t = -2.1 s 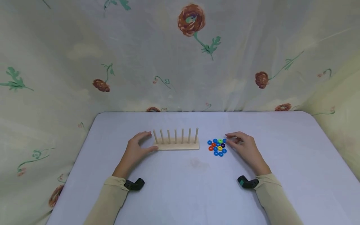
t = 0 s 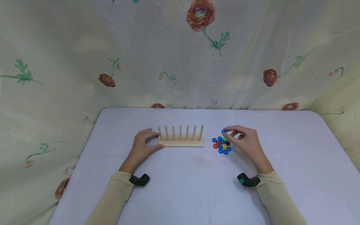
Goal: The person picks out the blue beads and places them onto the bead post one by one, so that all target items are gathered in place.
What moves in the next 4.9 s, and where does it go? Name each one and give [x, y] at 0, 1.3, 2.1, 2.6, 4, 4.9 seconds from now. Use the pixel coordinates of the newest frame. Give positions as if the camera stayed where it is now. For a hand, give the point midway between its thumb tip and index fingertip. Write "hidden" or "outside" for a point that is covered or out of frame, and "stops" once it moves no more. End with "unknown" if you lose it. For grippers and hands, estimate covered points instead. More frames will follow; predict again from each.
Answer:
blue bead: [224, 131] [174, 123] [160, 126] [159, 127] [162, 140] [162, 140]
right hand: [225, 131] [178, 124] [163, 125] [163, 126] [177, 122] [219, 130]

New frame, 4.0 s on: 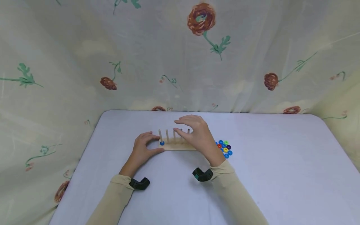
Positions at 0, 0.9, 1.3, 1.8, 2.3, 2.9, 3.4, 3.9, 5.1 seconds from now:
blue bead: [230, 153] [230, 153] [230, 153] [230, 152] [230, 151] [231, 149] [230, 147] [228, 146] [206, 133]
right hand: [178, 125] [220, 133] [229, 144] [232, 149] [231, 151] [231, 148] [231, 147] [229, 146] [207, 133]

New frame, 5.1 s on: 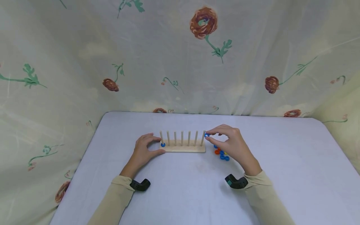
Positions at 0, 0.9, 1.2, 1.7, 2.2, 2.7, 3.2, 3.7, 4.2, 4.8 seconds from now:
blue bead: [207, 135] [179, 130] [169, 130] [161, 131] [161, 134] [163, 143] stops
right hand: [208, 135] [181, 131] [173, 130] [165, 130] [165, 130] [166, 129] [179, 128] [199, 125] [212, 132] [225, 150]

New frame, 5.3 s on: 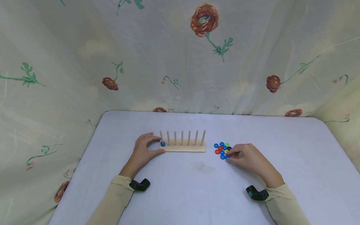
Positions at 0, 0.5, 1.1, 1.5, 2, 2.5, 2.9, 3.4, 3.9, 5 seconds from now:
blue bead: [227, 157] [228, 156] [228, 154] [228, 152] [227, 150] [223, 146] [218, 142] [208, 135] [191, 132] [161, 129]
right hand: [227, 155] [228, 156] [228, 154] [227, 151] [227, 150] [223, 146] [217, 142] [208, 135] [193, 132] [165, 129]

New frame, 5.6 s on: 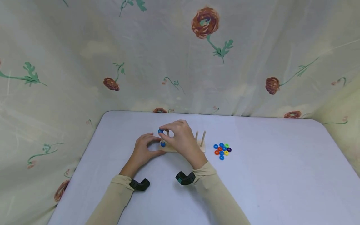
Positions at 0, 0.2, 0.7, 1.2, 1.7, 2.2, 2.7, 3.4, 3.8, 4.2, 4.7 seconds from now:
blue bead: [161, 131] [161, 131] [166, 142] stops
right hand: [164, 130] [165, 130] [165, 130] [172, 129] [193, 133] [207, 132] [218, 137] [223, 154] stops

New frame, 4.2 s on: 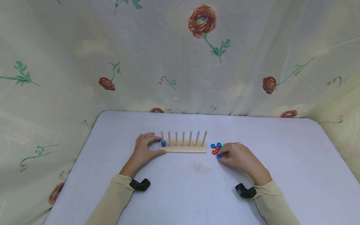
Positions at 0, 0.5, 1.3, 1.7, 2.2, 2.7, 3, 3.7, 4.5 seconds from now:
blue bead: [219, 157] [219, 155] [218, 144] [211, 137] [198, 130] [179, 130] [168, 130] [161, 130] [163, 140]
right hand: [220, 156] [219, 154] [218, 144] [211, 137] [200, 131] [182, 130] [171, 130] [165, 129] [165, 128]

